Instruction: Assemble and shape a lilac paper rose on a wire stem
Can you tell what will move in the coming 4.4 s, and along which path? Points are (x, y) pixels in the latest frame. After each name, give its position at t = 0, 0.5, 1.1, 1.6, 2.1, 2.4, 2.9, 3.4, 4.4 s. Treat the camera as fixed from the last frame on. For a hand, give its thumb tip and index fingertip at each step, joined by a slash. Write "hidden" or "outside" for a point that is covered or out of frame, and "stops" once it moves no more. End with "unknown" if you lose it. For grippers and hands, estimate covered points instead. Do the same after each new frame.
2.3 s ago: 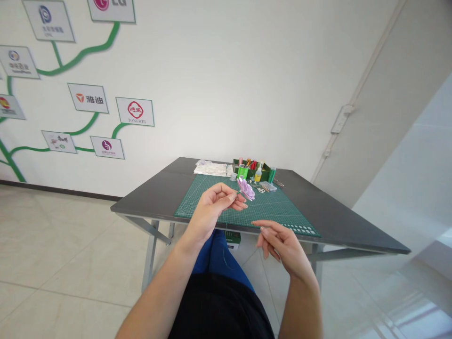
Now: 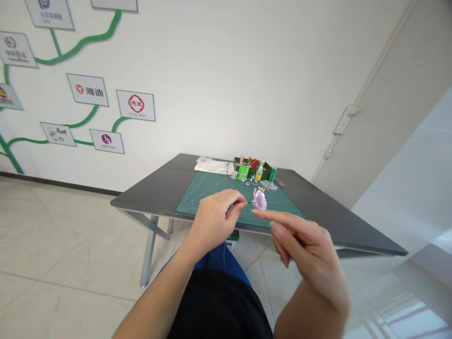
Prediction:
lilac paper rose on wire stem: (259, 200) (263, 206) (262, 201) (250, 187) (245, 184) (244, 184) (250, 193) (252, 197) (241, 185)
left hand: (243, 203)/(244, 210) (246, 204)/(249, 213) (245, 200)/(248, 207) (235, 189)/(238, 197) (231, 188)/(235, 195) (229, 188)/(233, 195) (233, 193)/(239, 200) (235, 195)/(241, 201) (229, 189)/(231, 195)
right hand: (270, 222)/(252, 214) (275, 183)/(257, 179) (253, 183)/(241, 184) (244, 202)/(232, 202) (248, 222)/(237, 226) (255, 230)/(240, 234) (260, 222)/(240, 223) (256, 175)/(239, 171) (242, 214)/(229, 214)

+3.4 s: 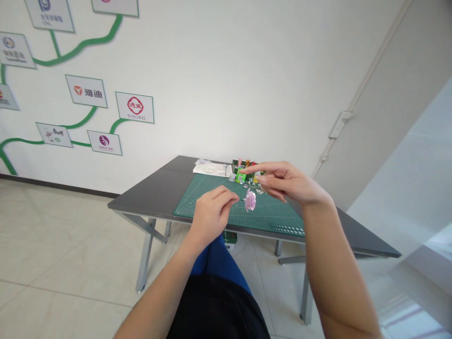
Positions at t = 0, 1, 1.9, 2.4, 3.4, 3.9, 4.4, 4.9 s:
lilac paper rose on wire stem: (250, 201) (240, 188) (232, 177) (229, 163) (232, 180) stops
thin green thread: (229, 225) (226, 222) (227, 220) hidden hidden (239, 183) stops
left hand: (234, 198)/(239, 205) (228, 192)/(230, 198) (231, 185)/(227, 186) (226, 168)/(225, 169) (230, 180)/(228, 184) stops
right hand: (255, 179)/(238, 175) (241, 217)/(228, 217) (246, 207)/(232, 198) (257, 184)/(255, 182) (237, 187)/(235, 185) (237, 188)/(233, 190) (249, 185)/(252, 177) (232, 191)/(230, 188)

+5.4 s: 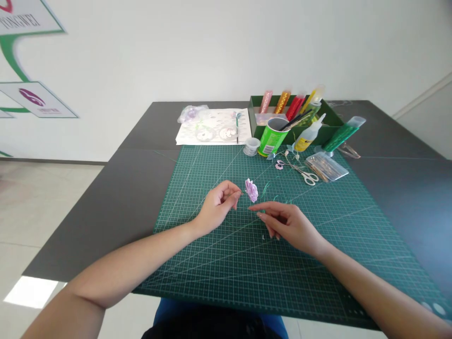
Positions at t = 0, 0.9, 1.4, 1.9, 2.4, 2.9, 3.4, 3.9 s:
lilac paper rose on wire stem: (251, 190) (262, 207) (270, 222) (268, 215) (262, 202) (259, 199) (260, 203) (263, 212)
thin green thread: (266, 192) (265, 192) (265, 202) (265, 199) (266, 191) (266, 192) stops
left hand: (244, 192)/(240, 197) (247, 207)/(247, 213) (253, 218)/(254, 222) (252, 214)/(253, 219) (248, 204)/(247, 207) (246, 201)/(243, 206) (248, 205)/(245, 209) (249, 211)/(248, 217)
right hand: (256, 215)/(246, 212) (274, 221)/(261, 219) (275, 203)/(261, 193) (266, 208)/(253, 197) (258, 222)/(247, 214) (255, 230)/(241, 219) (254, 246)/(238, 239) (260, 252)/(244, 245)

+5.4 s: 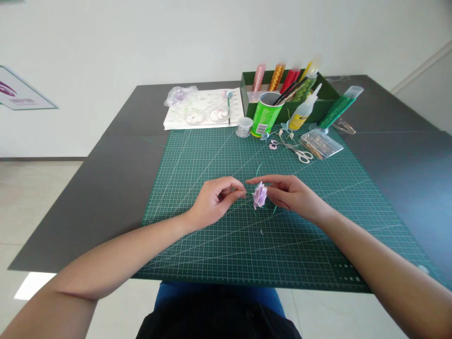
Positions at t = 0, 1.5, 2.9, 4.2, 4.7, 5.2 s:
lilac paper rose on wire stem: (260, 195) (245, 172) (243, 168) (245, 172) (242, 171) (245, 177)
thin green thread: (273, 210) (280, 194) (263, 183) hidden (254, 176) (256, 176)
left hand: (246, 192)/(246, 197) (236, 175)/(233, 179) (233, 171)/(229, 177) (234, 174)/(231, 179) (231, 174)/(229, 180) (234, 180)/(231, 185)
right hand: (256, 189)/(245, 186) (280, 163)/(276, 156) (248, 192)/(234, 186) (248, 194)/(236, 184) (249, 197)/(234, 190) (247, 208)/(230, 204)

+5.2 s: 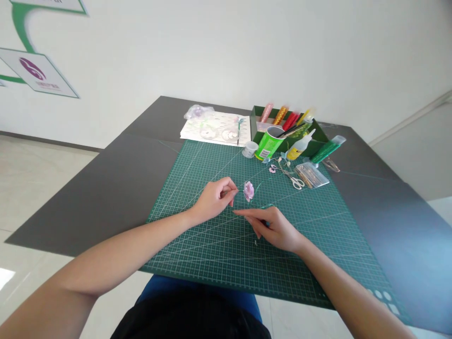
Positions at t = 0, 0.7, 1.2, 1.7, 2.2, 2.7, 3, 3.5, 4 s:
lilac paper rose on wire stem: (249, 191) (253, 199) (253, 205) (260, 214) (257, 198) (251, 186) (249, 187) stops
thin green thread: (258, 191) (261, 192) (261, 193) (274, 219) (275, 223) (273, 225) (267, 228) (260, 193) (259, 192)
left hand: (239, 191)/(235, 196) (242, 198)/(237, 202) (244, 203)/(241, 207) (249, 211)/(244, 214) (246, 197)/(241, 200) (240, 188)/(237, 192) (238, 187)/(235, 192) (239, 191)/(236, 196) (237, 190)/(234, 195)
right hand: (247, 218)/(232, 213) (252, 221)/(236, 218) (259, 208)/(244, 207) (262, 190)/(247, 189) (253, 200)/(241, 195) (249, 206)/(237, 201) (246, 212)/(233, 208) (249, 220)/(234, 218) (249, 234)/(233, 232)

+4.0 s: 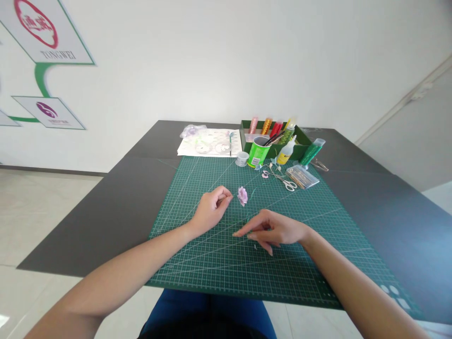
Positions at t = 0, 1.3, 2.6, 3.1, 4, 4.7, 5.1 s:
lilac paper rose on wire stem: (242, 196) (252, 213) (241, 191) stops
thin green thread: (252, 197) (262, 208) (265, 226) (268, 216) hidden (253, 195) (252, 195)
left hand: (232, 197)/(229, 203) (241, 211)/(238, 216) (233, 193)/(231, 195) (230, 191)/(228, 192) (233, 193)/(231, 193) (233, 192)/(229, 196) (232, 193)/(233, 194)
right hand: (247, 238)/(232, 238) (259, 193)/(243, 185) (249, 208)/(238, 203) (260, 193)/(252, 192) (238, 209)/(232, 190) (240, 209)/(230, 200) (242, 209)/(232, 195)

